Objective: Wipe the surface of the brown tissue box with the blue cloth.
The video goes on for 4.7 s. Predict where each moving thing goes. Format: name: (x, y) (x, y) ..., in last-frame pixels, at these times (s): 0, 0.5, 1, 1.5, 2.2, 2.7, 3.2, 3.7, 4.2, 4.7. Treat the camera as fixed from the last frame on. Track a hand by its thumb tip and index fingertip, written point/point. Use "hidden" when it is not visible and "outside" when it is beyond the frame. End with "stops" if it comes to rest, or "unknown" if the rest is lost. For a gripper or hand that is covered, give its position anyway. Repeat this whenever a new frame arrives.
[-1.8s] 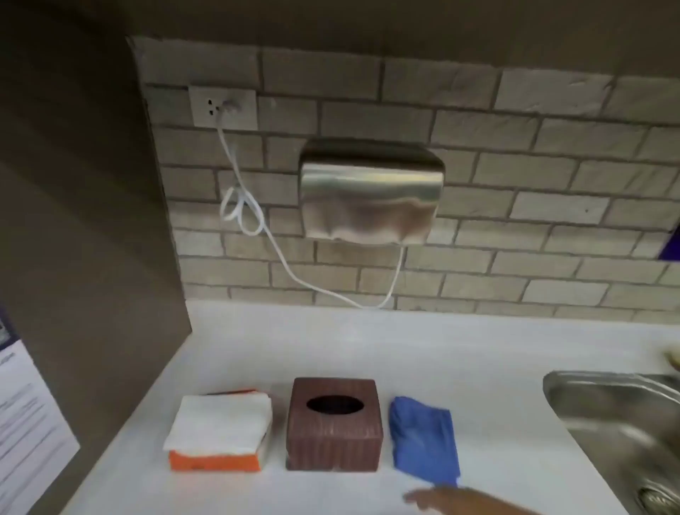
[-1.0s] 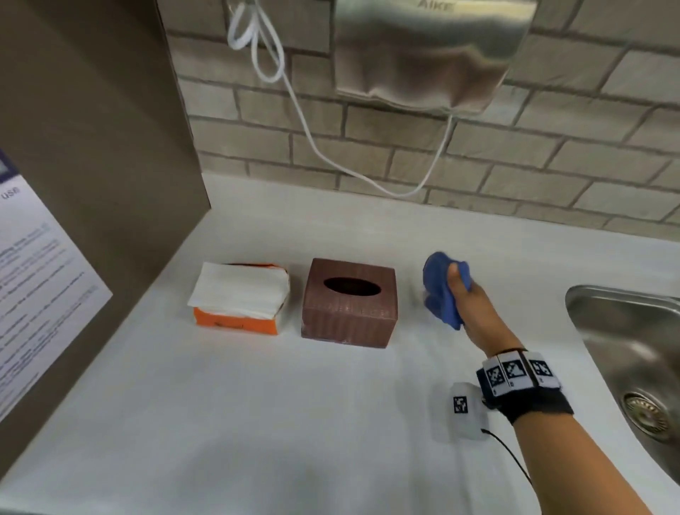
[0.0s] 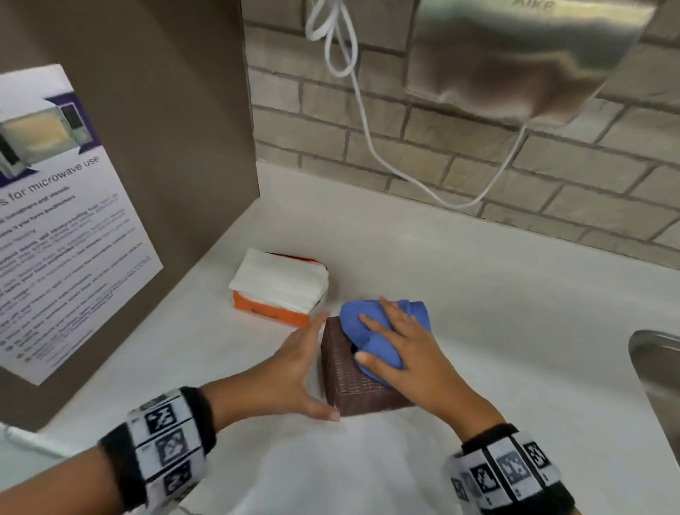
blue cloth: (378, 331) (363, 327) (425, 336) (422, 320) (413, 313) (421, 323) (376, 307) (370, 321) (470, 348) (444, 296)
brown woven tissue box: (359, 372) (410, 349) (381, 343) (384, 343) (375, 341) (379, 341) (415, 343) (418, 339) (403, 333) (393, 323)
left hand: (347, 416)/(343, 314) (364, 381)/(358, 318) (372, 379)/(360, 298) (371, 379)/(361, 300) (377, 374)/(367, 302) (368, 378)/(359, 299) (370, 363)/(359, 304) (364, 360)/(356, 311) (382, 315)/(380, 299) (389, 365)/(374, 298)
right hand: (363, 358)/(360, 314) (339, 345)/(341, 313) (411, 345)/(411, 320) (409, 312)/(411, 291) (372, 323)/(381, 302) (390, 339)/(404, 317) (343, 328)/(350, 304) (335, 344)/(340, 317) (488, 303)/(460, 307) (409, 303)/(418, 287)

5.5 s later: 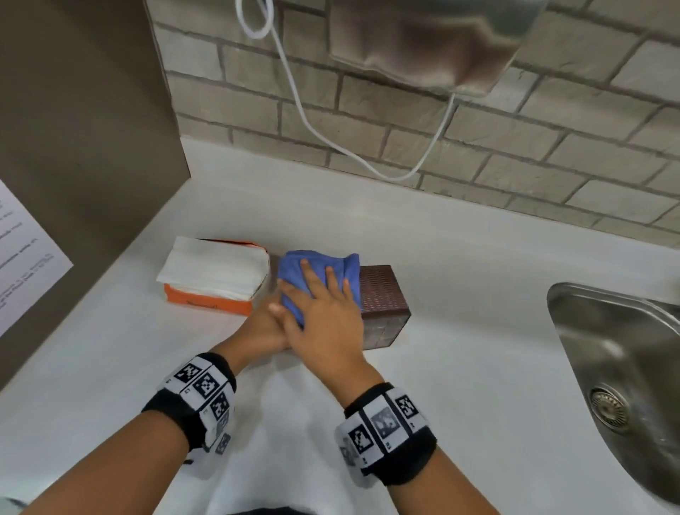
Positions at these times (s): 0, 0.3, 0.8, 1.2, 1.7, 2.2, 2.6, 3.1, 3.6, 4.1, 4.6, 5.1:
blue cloth: (317, 276) (378, 261) (400, 285) (394, 341) (394, 332) (369, 277) (355, 254) (358, 251) (364, 241) (386, 263) (400, 337) (414, 287)
brown woven tissue box: (370, 301) (334, 301) (345, 298) (329, 259) (345, 286) (331, 282) (324, 284) (333, 281) (332, 280) (343, 278) (328, 239) (346, 275)
flat brown box base panel: (378, 330) (340, 336) (349, 334) (342, 300) (339, 333) (335, 324) (333, 325) (344, 324) (341, 325) (351, 322) (358, 288) (348, 315)
left hand: (322, 324)/(318, 291) (333, 341)/(316, 275) (333, 342)/(316, 276) (314, 323)/(304, 282) (329, 315)/(321, 248) (339, 309)/(328, 248) (338, 308)/(328, 252) (345, 309)/(329, 251) (349, 308)/(329, 255) (347, 311)/(326, 260) (328, 288)/(314, 261) (330, 320)/(310, 254)
right hand: (275, 305)/(284, 284) (355, 276)/(366, 263) (393, 266)/(388, 269) (420, 314)/(380, 303) (359, 335)/(365, 275) (360, 262)/(356, 246) (346, 251)/(350, 243) (357, 243)/(364, 232) (352, 248)/(358, 234) (385, 238)/(374, 251) (421, 299)/(397, 281) (393, 296)/(394, 265)

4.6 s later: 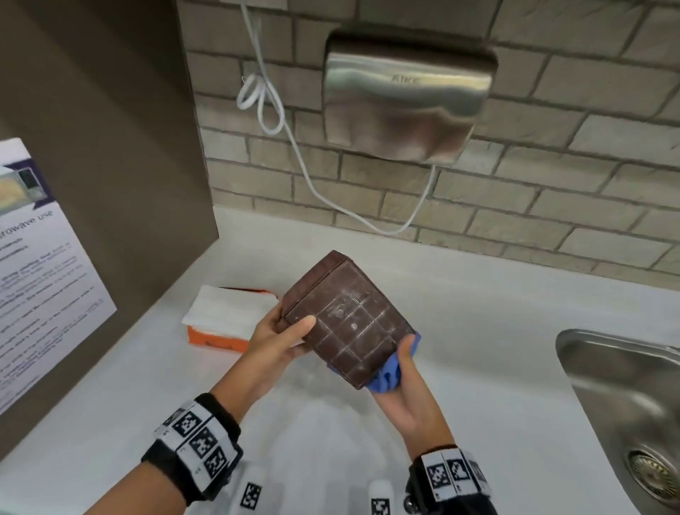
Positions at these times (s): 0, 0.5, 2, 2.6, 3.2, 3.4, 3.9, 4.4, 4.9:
blue cloth: (390, 371) (407, 327) (360, 300) (384, 323) (382, 321) (399, 311) (397, 315) (374, 307) (326, 294)
brown woven tissue box: (324, 281) (344, 315) (323, 334) (340, 327) (340, 326) (335, 297) (332, 294) (346, 307) (362, 322)
flat brown box base panel: (351, 324) (345, 353) (332, 366) (349, 359) (347, 362) (341, 333) (338, 333) (346, 349) (320, 362)
left hand: (322, 323)/(314, 301) (327, 354)/(312, 297) (332, 372)/(316, 316) (332, 371)/(316, 314) (323, 372)/(312, 316) (314, 352)/(314, 314) (311, 349)/(314, 325) (334, 343)/(329, 276) (335, 332)/(325, 291)
right hand: (406, 333)/(387, 319) (387, 335)/(389, 307) (340, 306)/(343, 303) (382, 296)/(379, 299) (379, 294)/(371, 297) (395, 285)/(380, 290) (385, 298)/(381, 273) (369, 348)/(357, 271) (296, 330)/(301, 297)

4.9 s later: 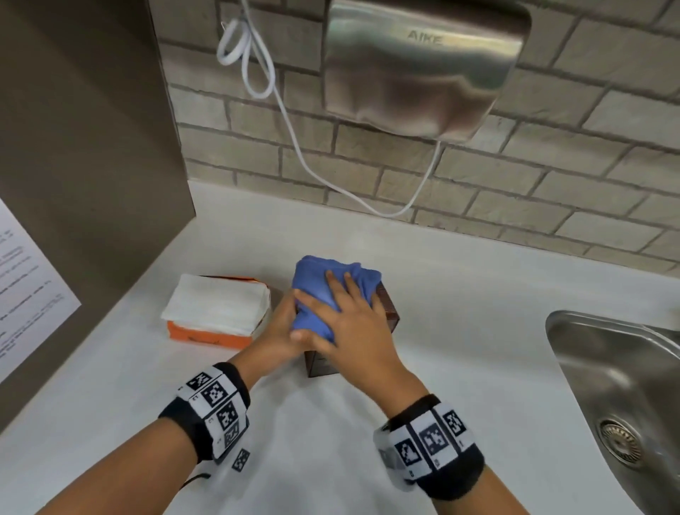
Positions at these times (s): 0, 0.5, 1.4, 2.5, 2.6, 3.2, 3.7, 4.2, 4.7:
blue cloth: (327, 289) (348, 278) (415, 300) (361, 304) (350, 300) (344, 306) (353, 302) (331, 307) (296, 306)
brown woven tissue box: (367, 319) (320, 316) (347, 301) (335, 339) (317, 337) (320, 344) (322, 345) (321, 349) (351, 355)
flat brown box base panel: (322, 362) (328, 359) (349, 302) (332, 307) (317, 304) (319, 316) (321, 312) (371, 317) (360, 309)
left hand: (337, 329)/(324, 283) (338, 344)/(323, 283) (308, 295)/(322, 291) (310, 325)/(313, 330) (310, 324)/(316, 330) (310, 327)/(315, 333) (311, 326)/(315, 333) (324, 334)/(321, 319) (320, 330)/(307, 322)
right hand: (295, 330)/(297, 290) (326, 295)/(326, 277) (404, 289)/(400, 267) (358, 290)/(362, 276) (323, 318)/(337, 287) (320, 320)/(326, 296) (331, 319)/(337, 295) (317, 324)/(312, 296) (294, 322)/(280, 306)

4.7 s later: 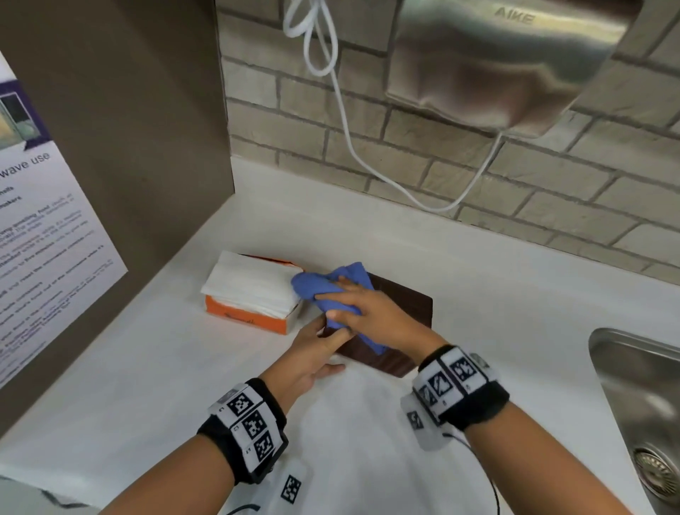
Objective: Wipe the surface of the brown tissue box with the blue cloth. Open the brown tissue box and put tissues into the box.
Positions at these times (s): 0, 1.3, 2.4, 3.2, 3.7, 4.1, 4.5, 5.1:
blue cloth: (335, 295) (415, 313) (465, 372) stops
brown woven tissue box: (385, 350) (390, 348) (394, 361) (386, 338) (382, 328) (375, 318) (388, 326) (354, 311)
flat brown box base panel: (398, 305) (355, 306) (379, 313) (373, 308) (397, 271) (467, 318) (363, 433) (362, 426)
left hand: (355, 322)/(341, 312) (358, 328)/(350, 319) (357, 344)/(342, 326) (345, 352)/(336, 270) (345, 349)/(335, 269) (345, 347)/(333, 267) (344, 345)/(336, 272) (319, 333)/(326, 298)
right hand: (330, 311)/(317, 293) (371, 337)/(378, 301) (401, 358)/(422, 270) (393, 355)/(399, 269) (407, 313)/(428, 242) (485, 366)/(453, 338) (392, 414)/(388, 411) (377, 377)/(374, 363)

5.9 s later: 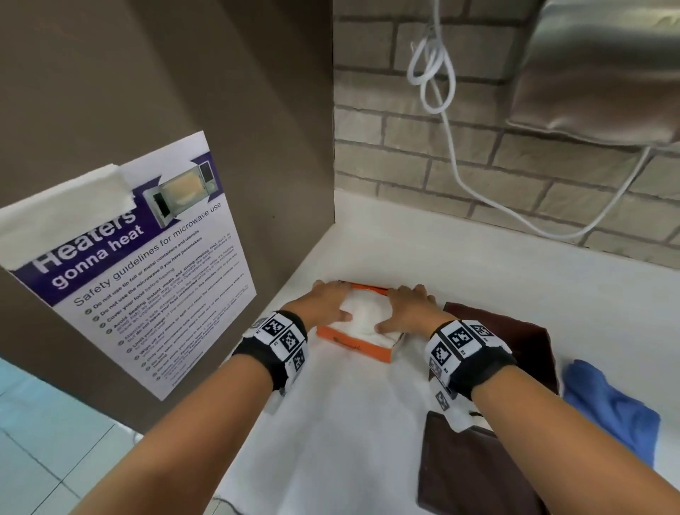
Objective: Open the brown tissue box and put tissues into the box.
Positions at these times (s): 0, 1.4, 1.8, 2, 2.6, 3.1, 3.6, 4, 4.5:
stack of white tissues: (363, 313) (362, 312) (367, 293) (371, 268) (444, 287) (512, 342) (501, 351) (500, 354) (471, 356)
left hand: (349, 319)/(349, 290) (348, 326)/(350, 295) (348, 304)/(346, 271) (350, 269)/(341, 231) (414, 263)/(404, 254) (477, 323)/(469, 305) (468, 338)/(467, 343) (478, 343)/(470, 338) (355, 290)/(363, 293)
right hand: (376, 327)/(390, 304) (372, 335)/(384, 306) (382, 304)/(389, 279) (395, 274)/(399, 255) (469, 270)/(472, 267) (549, 339)/(569, 325) (526, 348)/(531, 335) (517, 350)/(515, 334) (427, 309)/(414, 292)

